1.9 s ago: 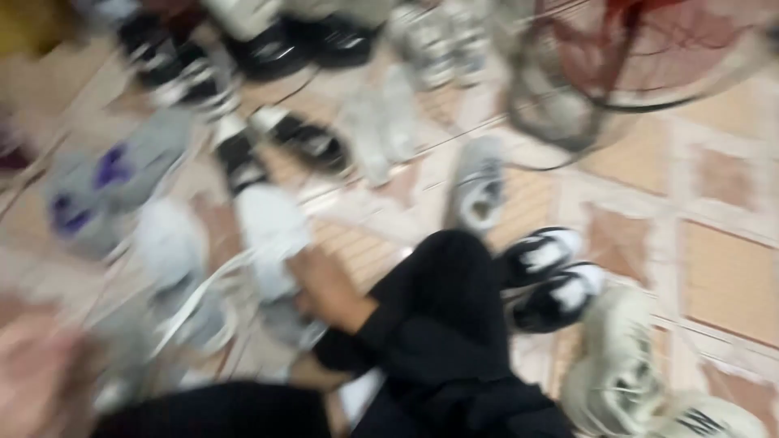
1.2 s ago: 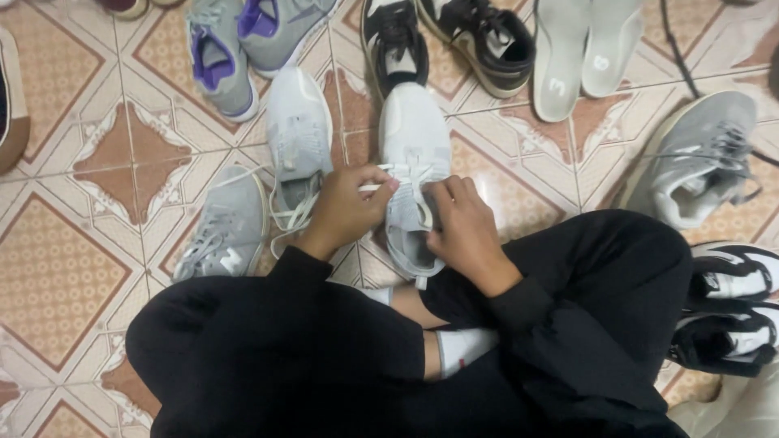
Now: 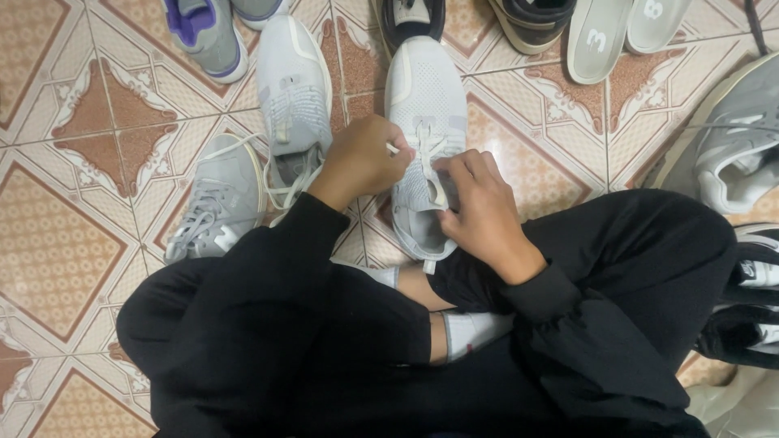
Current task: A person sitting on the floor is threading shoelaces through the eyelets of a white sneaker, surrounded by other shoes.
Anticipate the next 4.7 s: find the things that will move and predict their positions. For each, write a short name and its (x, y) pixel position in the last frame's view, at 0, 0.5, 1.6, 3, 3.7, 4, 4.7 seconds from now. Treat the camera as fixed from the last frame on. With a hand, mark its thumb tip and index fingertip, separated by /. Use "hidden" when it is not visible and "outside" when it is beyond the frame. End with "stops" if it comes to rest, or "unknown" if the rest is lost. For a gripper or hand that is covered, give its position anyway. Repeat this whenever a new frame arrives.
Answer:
white knit sneaker: (426, 146) (426, 151) (428, 154) (421, 187) (426, 171) (429, 173) (418, 186)
white shoelace: (408, 148) (416, 156) (431, 157) (474, 180) (375, 155) (379, 165) (408, 183)
left hand: (403, 151)/(402, 153) (414, 160)/(414, 161) (421, 159)/(418, 164) (543, 96)/(542, 99) (362, 210)/(355, 181) (347, 197)/(338, 192) (354, 184)/(331, 193)
right hand: (447, 213)/(437, 170) (448, 211)/(439, 175) (451, 209)/(440, 175) (444, 207)/(435, 186) (406, 223)/(416, 164) (422, 202)/(417, 198) (536, 146)/(528, 158)

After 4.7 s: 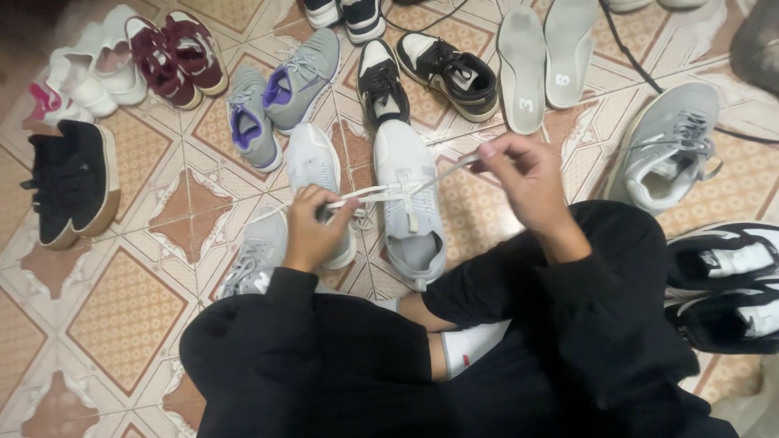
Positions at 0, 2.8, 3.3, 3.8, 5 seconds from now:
white knit sneaker: (408, 198) (375, 188) (355, 169) (373, 179) (373, 179)
white shoelace: (396, 191) (530, 226) (521, 202) (514, 262) (305, 227)
left hand: (358, 200)/(341, 210) (361, 220)/(366, 217) (384, 202)/(387, 201) (409, 224)/(416, 231) (81, 386)/(144, 363)
right hand: (479, 149)/(477, 159) outside unknown

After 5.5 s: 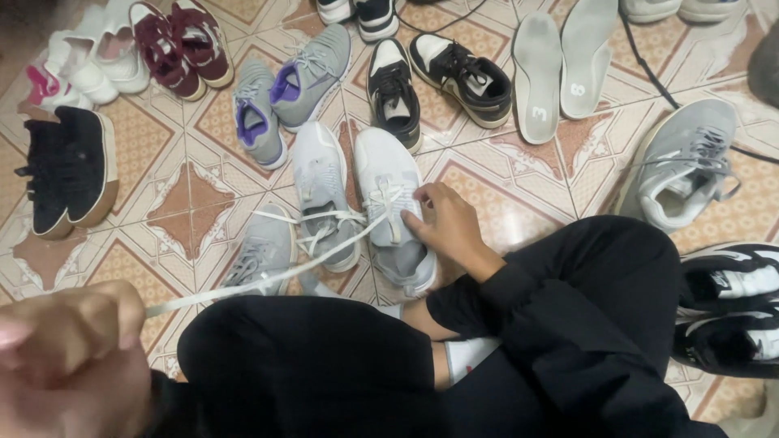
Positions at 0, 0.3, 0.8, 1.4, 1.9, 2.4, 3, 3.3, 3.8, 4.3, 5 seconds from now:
white knit sneaker: (393, 207) (395, 214) (396, 221) (397, 232) (399, 227) (395, 225) (389, 224) (389, 223) (384, 224) (387, 229) (387, 233)
white shoelace: (298, 268) (342, 248) (382, 212) (384, 214) (386, 213) (397, 215) (399, 210) (398, 209) (400, 208) (403, 211) (410, 209)
left hand: (56, 334)/(58, 368) (262, 205)/(270, 206) (393, 204)/(395, 206) (390, 203)/(393, 205) (390, 206)/(392, 205) (401, 211)/(401, 213) (396, 211)/(397, 212) (392, 213)/(398, 214) (394, 214)/(402, 212) (396, 214)/(398, 216) (372, 198)/(382, 205)
right hand: (407, 217)/(418, 200) (404, 215)/(417, 212) (406, 214)/(418, 214) (406, 215)/(417, 213) (412, 215)/(422, 212) (423, 217)/(425, 213) (422, 210)/(422, 212) (420, 212)/(420, 213) (416, 213)/(415, 200) (419, 213)/(417, 210) (499, 173)/(492, 168)

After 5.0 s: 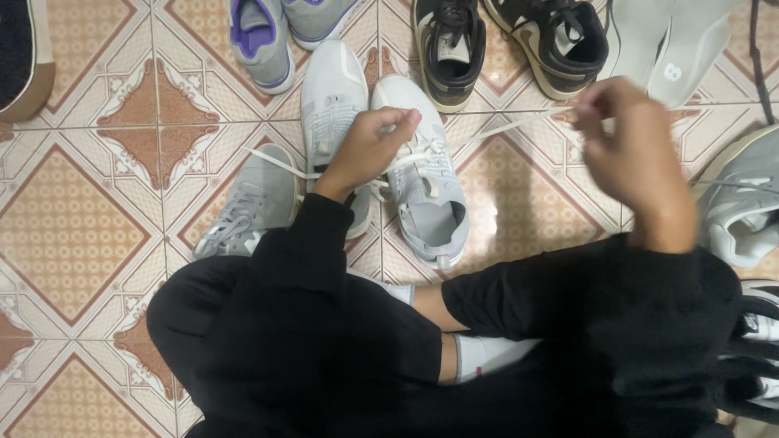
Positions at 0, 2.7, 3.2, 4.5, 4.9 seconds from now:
white knit sneaker: (421, 168) (427, 175) (456, 169) (466, 177) (466, 177)
white shoelace: (456, 144) (521, 144) (462, 167) (517, 179) (497, 163)
left hand: (414, 121)/(419, 131) (426, 211)/(438, 192) (455, 230)/(476, 224) (485, 174)/(489, 171) (347, 156)/(340, 152)
right hand: (584, 121)/(578, 112) outside (571, 131)/(576, 103) (557, 187)/(560, 163) (651, 175)/(659, 153)

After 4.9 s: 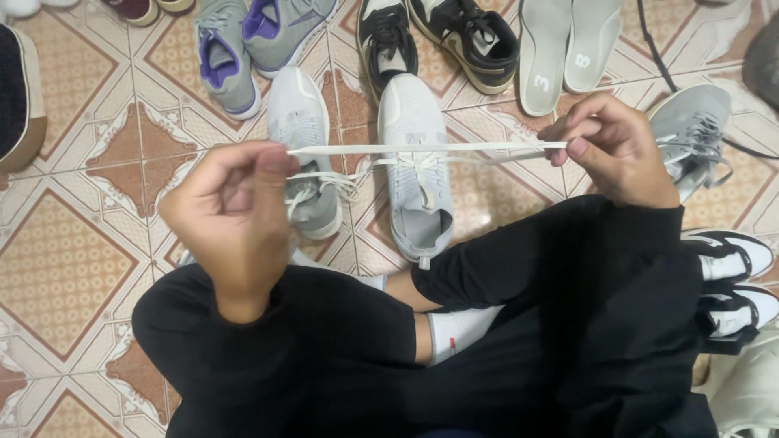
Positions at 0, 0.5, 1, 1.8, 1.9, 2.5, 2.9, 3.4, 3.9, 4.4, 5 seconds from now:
white shoelace: (426, 148) (420, 159) (527, 241) (555, 205) (532, 224) (426, 180) (425, 174) stops
left hand: (285, 149)/(281, 149) (262, 159)/(261, 158) (412, 246)/(405, 245) (400, 212)/(405, 215) (393, 203)/(397, 205) (406, 200)/(387, 189) (407, 193)/(388, 182) (410, 196)/(402, 186) (399, 205)/(416, 190) (415, 211)/(413, 186) (420, 227)/(415, 181)
right hand: (567, 146)/(569, 126) (582, 152)/(582, 128) (733, 225)/(755, 180) (772, 280)/(764, 271) (774, 239)/(765, 227) (448, 195)/(446, 196) (453, 190)/(449, 193) (449, 187)/(443, 195) (442, 191)/(442, 194) (432, 195)/(434, 194) (428, 192)/(431, 191)

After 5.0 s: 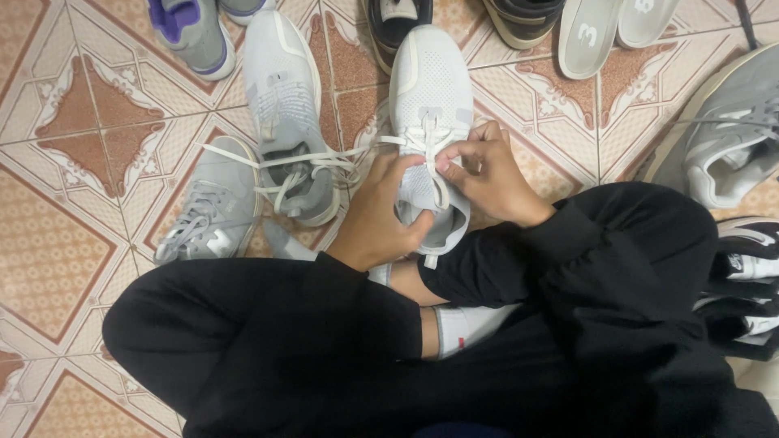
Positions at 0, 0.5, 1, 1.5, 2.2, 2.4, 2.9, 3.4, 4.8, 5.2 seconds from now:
white knit sneaker: (431, 140) (430, 140) (428, 142) (427, 143) (427, 143) (426, 141) (412, 150) (425, 145) (504, 389) (504, 389)
white shoelace: (432, 145) (430, 146) (423, 146) (391, 153) (415, 148) (414, 152) (344, 165) (296, 173) (352, 318) (628, 90)
left hand: (427, 215)/(424, 158) (416, 171)/(421, 164) (411, 163)/(410, 162) (328, 148)/(329, 148) (406, 165)/(404, 164) (391, 165)/(391, 168) (211, 172)/(217, 173) (83, 217)/(94, 217) (118, 259)/(45, 303) (359, 142)/(354, 145)
right hand: (439, 167)/(443, 166) (437, 165)/(439, 165) (437, 165)/(441, 167) (436, 166)/(444, 171) (436, 168)/(443, 169) (439, 168)/(446, 168) (444, 160)/(449, 162) (451, 160)/(446, 152) (394, 303)/(380, 314) outside

